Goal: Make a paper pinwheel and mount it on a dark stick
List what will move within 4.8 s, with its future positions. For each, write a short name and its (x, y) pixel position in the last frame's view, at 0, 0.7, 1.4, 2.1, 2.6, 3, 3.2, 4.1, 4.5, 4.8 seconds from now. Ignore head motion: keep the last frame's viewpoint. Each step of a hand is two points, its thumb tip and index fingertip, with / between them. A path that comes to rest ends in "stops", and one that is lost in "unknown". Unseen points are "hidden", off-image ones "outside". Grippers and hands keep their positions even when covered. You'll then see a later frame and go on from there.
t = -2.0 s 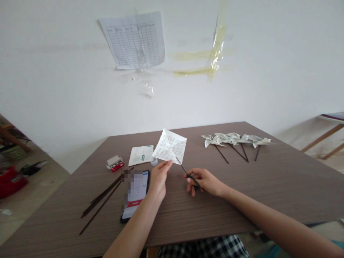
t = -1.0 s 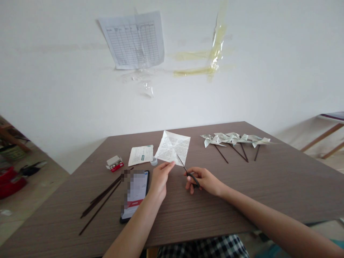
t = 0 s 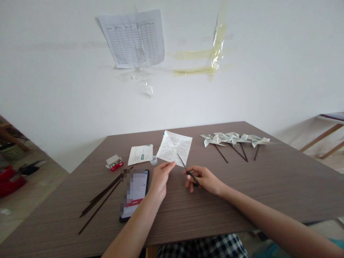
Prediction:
creased square of printed paper: (175, 148) (175, 149) (175, 148) (175, 149) (172, 155) (176, 156) (178, 157) (186, 161) (187, 156) (186, 155)
black-handled scissors: (188, 171) (188, 171) (188, 171) (188, 171) (191, 171) (207, 154) (205, 152) (201, 160) (203, 157) (203, 157)
right hand: (182, 177)/(184, 177) (183, 178)/(184, 176) (183, 177)/(184, 176) (183, 177)/(185, 176) (188, 177)/(190, 177) (199, 156)/(201, 153) (200, 158)/(202, 152) (197, 165)/(199, 158) (195, 160)/(201, 154) (195, 160)/(200, 155)

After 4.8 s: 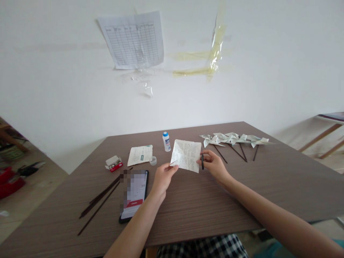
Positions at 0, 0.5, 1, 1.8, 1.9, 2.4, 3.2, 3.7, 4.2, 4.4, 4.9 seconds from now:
creased square of printed paper: (186, 156) (187, 158) (186, 154) (184, 154) (184, 155) (178, 153) (168, 148) stops
black-handled scissors: (203, 158) (204, 156) (203, 156) (202, 157) (202, 157) (197, 162) (190, 175) stops
left hand: (180, 165)/(178, 166) (178, 164)/(177, 168) (185, 169)/(184, 171) (182, 168)/(181, 171) (182, 168)/(181, 171) (177, 165)/(177, 168) (173, 160)/(171, 164) stops
right hand: (194, 161)/(200, 155) (196, 159)/(202, 154) (195, 158)/(201, 154) (193, 160)/(199, 156) (192, 160)/(198, 156) (191, 165)/(193, 165) (184, 180)/(187, 180) stops

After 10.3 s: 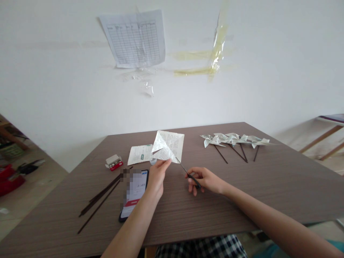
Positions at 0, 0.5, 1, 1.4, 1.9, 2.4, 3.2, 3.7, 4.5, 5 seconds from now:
left hand: (173, 159)/(170, 165) (174, 160)/(170, 167) (174, 160)/(171, 166) (175, 160)/(172, 165) (174, 160)/(171, 166) (175, 160)/(173, 166) (176, 161)/(175, 166) stops

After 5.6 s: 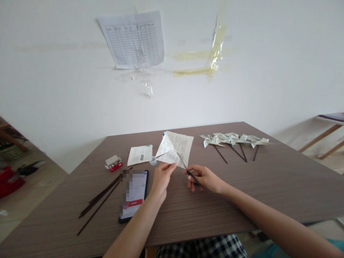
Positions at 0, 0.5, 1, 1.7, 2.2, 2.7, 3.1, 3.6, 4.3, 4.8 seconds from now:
creased square of printed paper: (175, 149) (175, 153) (170, 159) (184, 166) (185, 162) (186, 157) (186, 154) (185, 154) (184, 155) (182, 154)
black-handled scissors: (188, 171) (188, 172) (194, 168) (199, 160) (200, 158) (202, 158) (203, 157) (202, 158) (200, 159) (199, 160)
left hand: (178, 162)/(177, 167) (176, 162)/(175, 166) (173, 163)/(174, 164) (178, 172)/(181, 171) (172, 166)/(173, 169) (176, 164)/(174, 165) (178, 167)/(177, 169) (181, 167)/(181, 167) (177, 164)/(178, 167) (182, 168)/(182, 169)
right hand: (184, 179)/(185, 176) (184, 181)/(185, 178) (189, 174)/(189, 171) (195, 166)/(195, 160) (197, 166)/(197, 158) (195, 161)/(199, 156) (195, 159)/(200, 154) (194, 160)/(199, 155) (192, 164)/(197, 159) (191, 164)/(196, 160)

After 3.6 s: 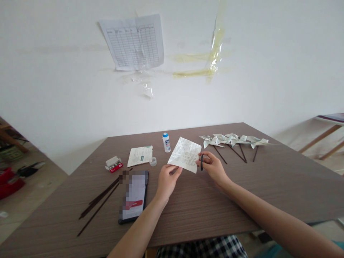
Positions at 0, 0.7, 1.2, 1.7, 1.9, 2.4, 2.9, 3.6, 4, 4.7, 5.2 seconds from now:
creased square of printed paper: (185, 155) (184, 155) (182, 155) (183, 158) (183, 157) (177, 153) (168, 150) stops
black-handled scissors: (202, 158) (199, 160) (199, 161) (198, 162) (197, 162) (197, 162) (191, 170) (187, 176) stops
left hand: (181, 168)/(181, 168) (177, 165)/(178, 167) (182, 168)/(182, 170) (180, 168)/(180, 170) (180, 167)/(179, 170) (177, 165)/(177, 170) (173, 161)/(172, 166) (172, 159)/(169, 167) stops
right hand: (194, 161)/(199, 156) (192, 164)/(196, 160) (190, 165)/(196, 160) (190, 166)/(195, 161) (189, 166)/(194, 161) (189, 163)/(192, 161) (188, 167)/(190, 173) (185, 181)/(186, 180) (183, 182)/(185, 181) stops

